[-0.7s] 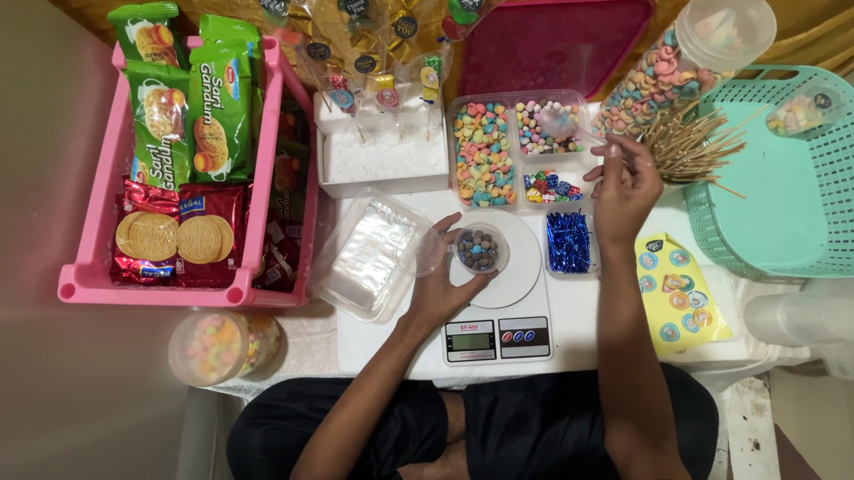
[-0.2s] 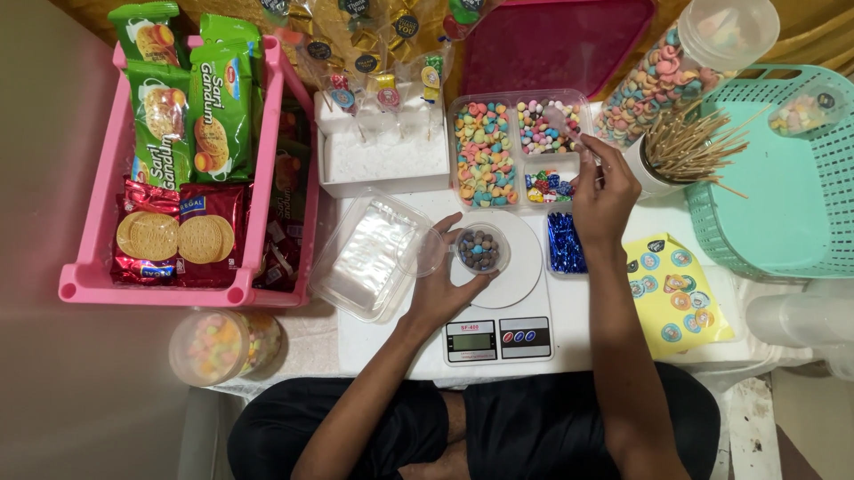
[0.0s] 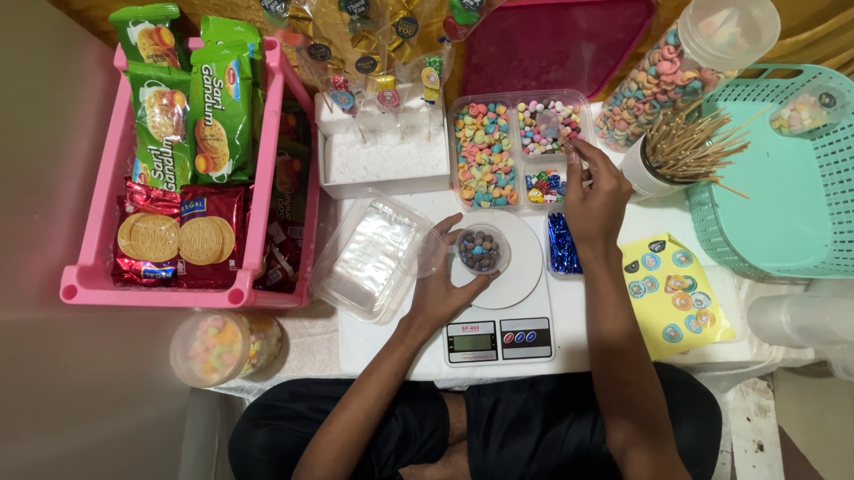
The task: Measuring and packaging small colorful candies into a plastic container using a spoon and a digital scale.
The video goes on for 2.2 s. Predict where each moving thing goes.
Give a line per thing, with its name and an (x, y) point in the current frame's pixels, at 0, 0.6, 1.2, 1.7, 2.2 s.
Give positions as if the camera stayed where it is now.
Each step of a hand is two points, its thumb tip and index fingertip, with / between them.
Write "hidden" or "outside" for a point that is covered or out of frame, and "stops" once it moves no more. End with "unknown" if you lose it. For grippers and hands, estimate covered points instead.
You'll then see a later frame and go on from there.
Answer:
clear plastic spoon: (559, 133) (562, 136) (562, 130) (522, 193) (512, 228)
right hand: (576, 153)/(574, 140) (579, 154)/(574, 141) (594, 152)/(589, 141) (584, 192)/(574, 183) (558, 226)/(543, 215)

